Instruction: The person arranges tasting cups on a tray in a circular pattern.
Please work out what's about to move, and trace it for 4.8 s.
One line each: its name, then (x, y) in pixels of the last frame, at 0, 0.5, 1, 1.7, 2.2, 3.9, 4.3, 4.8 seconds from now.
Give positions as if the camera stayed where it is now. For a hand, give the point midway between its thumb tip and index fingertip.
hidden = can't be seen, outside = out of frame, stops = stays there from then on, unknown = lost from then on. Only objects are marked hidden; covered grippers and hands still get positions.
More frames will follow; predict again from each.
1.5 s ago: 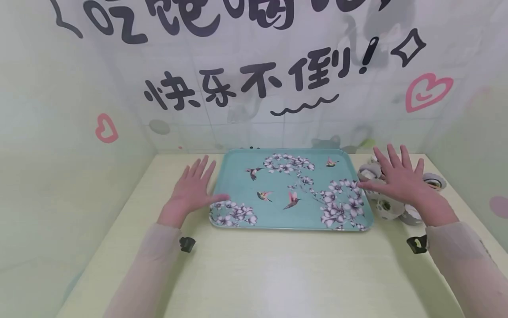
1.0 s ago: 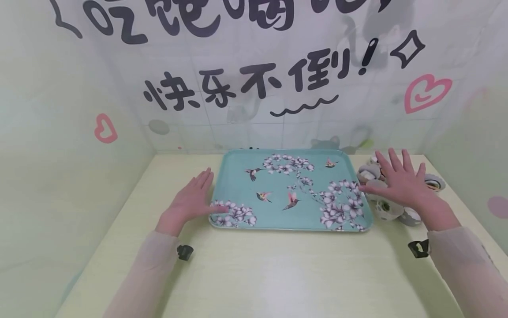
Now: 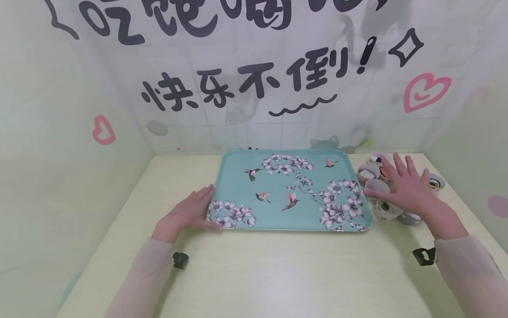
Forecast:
small tasting cup with red food: hidden hidden hidden (437, 210) (437, 210) (444, 207) (451, 202) (445, 192)
right hand: (367, 173) (378, 174) (401, 183) (430, 195) unknown

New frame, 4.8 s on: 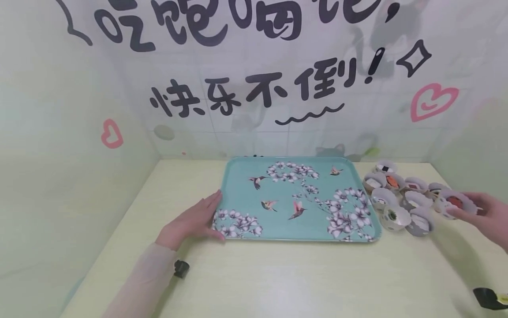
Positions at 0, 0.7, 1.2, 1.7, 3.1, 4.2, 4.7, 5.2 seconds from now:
small tasting cup with red food: (456, 204) (412, 190) (383, 181) (366, 176) (322, 159) (297, 160) (294, 162) (293, 162)
right hand: (446, 200) (401, 189) (372, 178) (354, 172) (312, 158) (287, 158) (286, 161) (285, 161)

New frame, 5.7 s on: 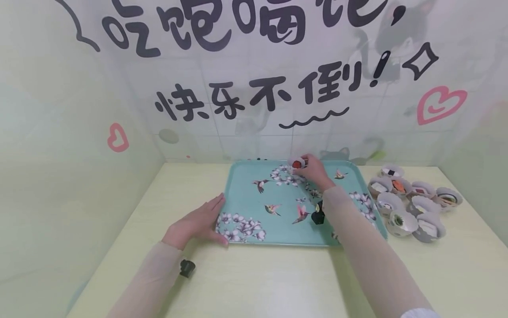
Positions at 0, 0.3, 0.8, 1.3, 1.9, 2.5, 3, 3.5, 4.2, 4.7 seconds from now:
right hand: (291, 165) (292, 165) (295, 165) (299, 167) (303, 171) (307, 173) (312, 177) (316, 181) (325, 184) (331, 186)

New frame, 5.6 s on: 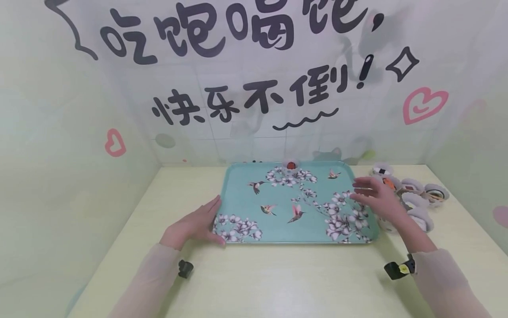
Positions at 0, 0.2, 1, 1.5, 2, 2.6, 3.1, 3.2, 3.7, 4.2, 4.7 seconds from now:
right hand: (345, 187) (350, 188) (384, 190) (402, 195) (416, 204) (420, 216) (421, 219) (419, 220) stops

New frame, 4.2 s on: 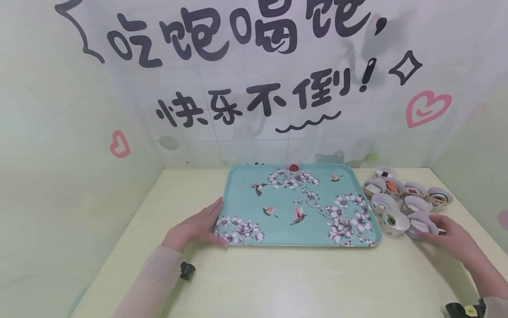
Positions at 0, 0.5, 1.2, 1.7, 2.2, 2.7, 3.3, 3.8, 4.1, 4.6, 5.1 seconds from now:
small tasting cup with white food: (422, 227) (425, 227) (430, 224) (428, 217) (417, 209) (403, 202) (383, 195) (371, 191) (365, 186) (353, 182) (348, 178)
right hand: (416, 223) (419, 224) (426, 220) (422, 214) (412, 207) (397, 201) (375, 193) (364, 187) (357, 184) (346, 179) (340, 175)

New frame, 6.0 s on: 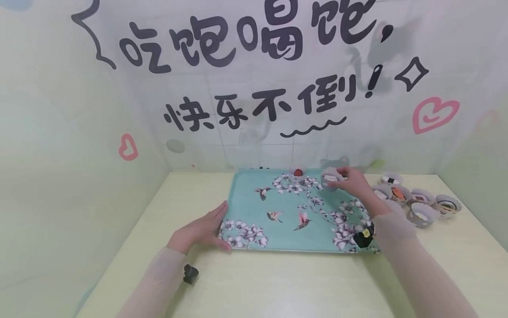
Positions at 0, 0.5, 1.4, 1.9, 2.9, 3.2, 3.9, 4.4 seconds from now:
small tasting cup with white food: (332, 179) (321, 179) (315, 178) stops
right hand: (326, 176) (316, 176) (310, 177) (311, 176) (349, 186) (366, 194) (390, 207) (396, 213)

